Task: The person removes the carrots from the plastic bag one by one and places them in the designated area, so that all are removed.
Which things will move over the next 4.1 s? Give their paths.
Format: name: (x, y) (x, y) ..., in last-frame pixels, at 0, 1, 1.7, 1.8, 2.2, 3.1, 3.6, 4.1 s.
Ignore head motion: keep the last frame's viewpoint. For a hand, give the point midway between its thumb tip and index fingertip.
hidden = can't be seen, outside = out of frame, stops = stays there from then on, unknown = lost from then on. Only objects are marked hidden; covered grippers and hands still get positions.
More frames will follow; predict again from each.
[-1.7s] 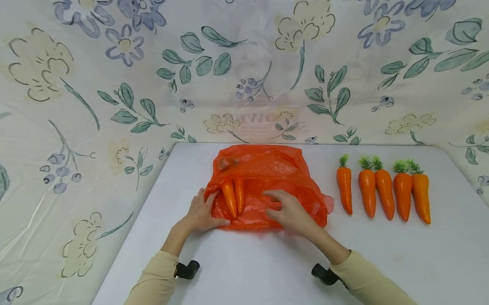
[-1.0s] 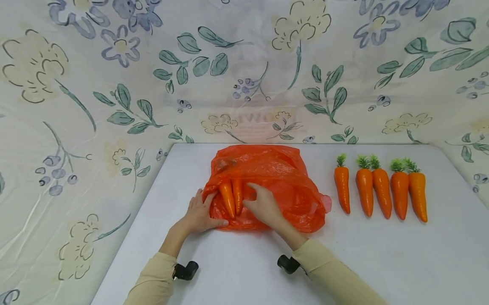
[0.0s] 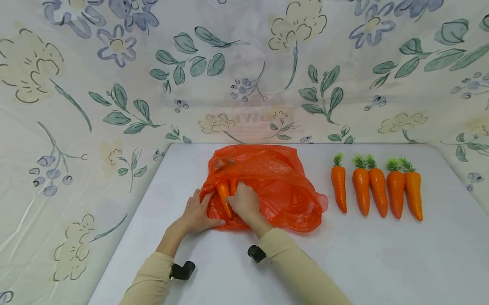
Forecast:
thick orange toy carrot: (234, 186) (235, 186) (238, 188) (239, 188) (242, 190) (243, 196) (246, 202) (243, 204)
right hand: (220, 193) (225, 193) (226, 192) (228, 191) (233, 191) (237, 202) (241, 208) (239, 210)

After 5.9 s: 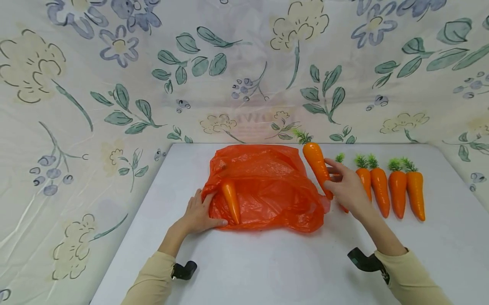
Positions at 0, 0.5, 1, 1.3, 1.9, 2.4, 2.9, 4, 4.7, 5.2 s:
thick orange toy carrot: (316, 164) (351, 166) (392, 172) (418, 181) (433, 188) (424, 187) (414, 187) (406, 189) stops
orange toy carrot: (341, 185) (341, 185) (341, 185) (341, 185) (341, 185) (341, 185) (334, 186) (328, 187) stops
orange toy carrot: (364, 184) (364, 184) (364, 184) (364, 184) (364, 184) (358, 188) (350, 188) (345, 191) stops
orange toy carrot: (380, 191) (380, 191) (380, 191) (380, 191) (380, 191) (375, 190) (371, 190) stops
orange toy carrot: (398, 192) (398, 192) (398, 192) (398, 192) (398, 192) (392, 192) (385, 191) (380, 191) stops
light orange toy carrot: (416, 193) (416, 193) (416, 193) (416, 193) (416, 193) (405, 191) (397, 189) (393, 189) stops
right hand: (312, 170) (344, 173) (386, 180) (413, 186) (426, 196) (418, 195) (407, 194) (401, 185) (383, 169) (359, 163)

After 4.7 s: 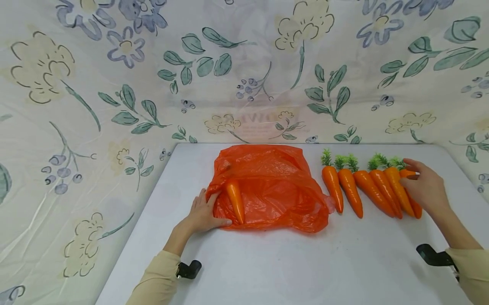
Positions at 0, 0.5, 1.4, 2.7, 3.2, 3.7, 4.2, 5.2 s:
orange toy carrot: (235, 200) (235, 200) (235, 200) (235, 200) (234, 197) (233, 197) (237, 196) (256, 199)
right hand: (389, 170) (364, 163) (307, 158) (231, 196) (226, 200) (226, 201) (230, 199) (248, 203)

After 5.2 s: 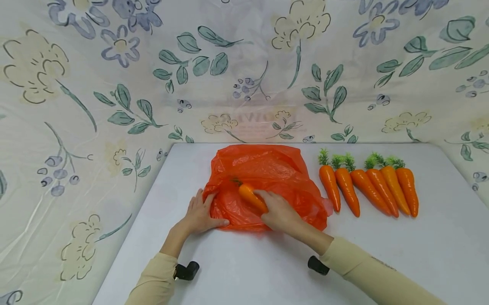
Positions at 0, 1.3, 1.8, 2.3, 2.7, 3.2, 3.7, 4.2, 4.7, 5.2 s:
orange toy carrot: (253, 198) (258, 198) (264, 191) (277, 176) (296, 166) (326, 160) (373, 152) (415, 159) (428, 172) (424, 180)
right hand: (245, 203) (254, 205) (261, 197) (274, 183) (291, 172) (320, 165) (365, 158) (406, 166) (420, 180) (417, 188)

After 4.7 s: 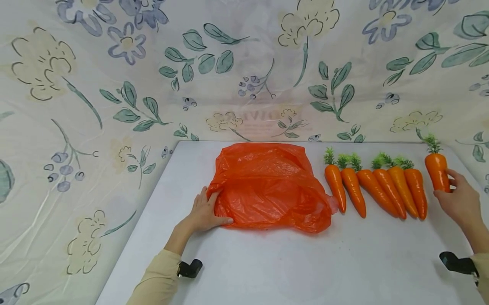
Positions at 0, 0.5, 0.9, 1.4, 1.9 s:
orange toy carrot: (438, 174) (434, 182) (431, 185) (431, 186) hidden
right hand: (429, 181) (426, 189) (423, 194) (423, 194) unknown

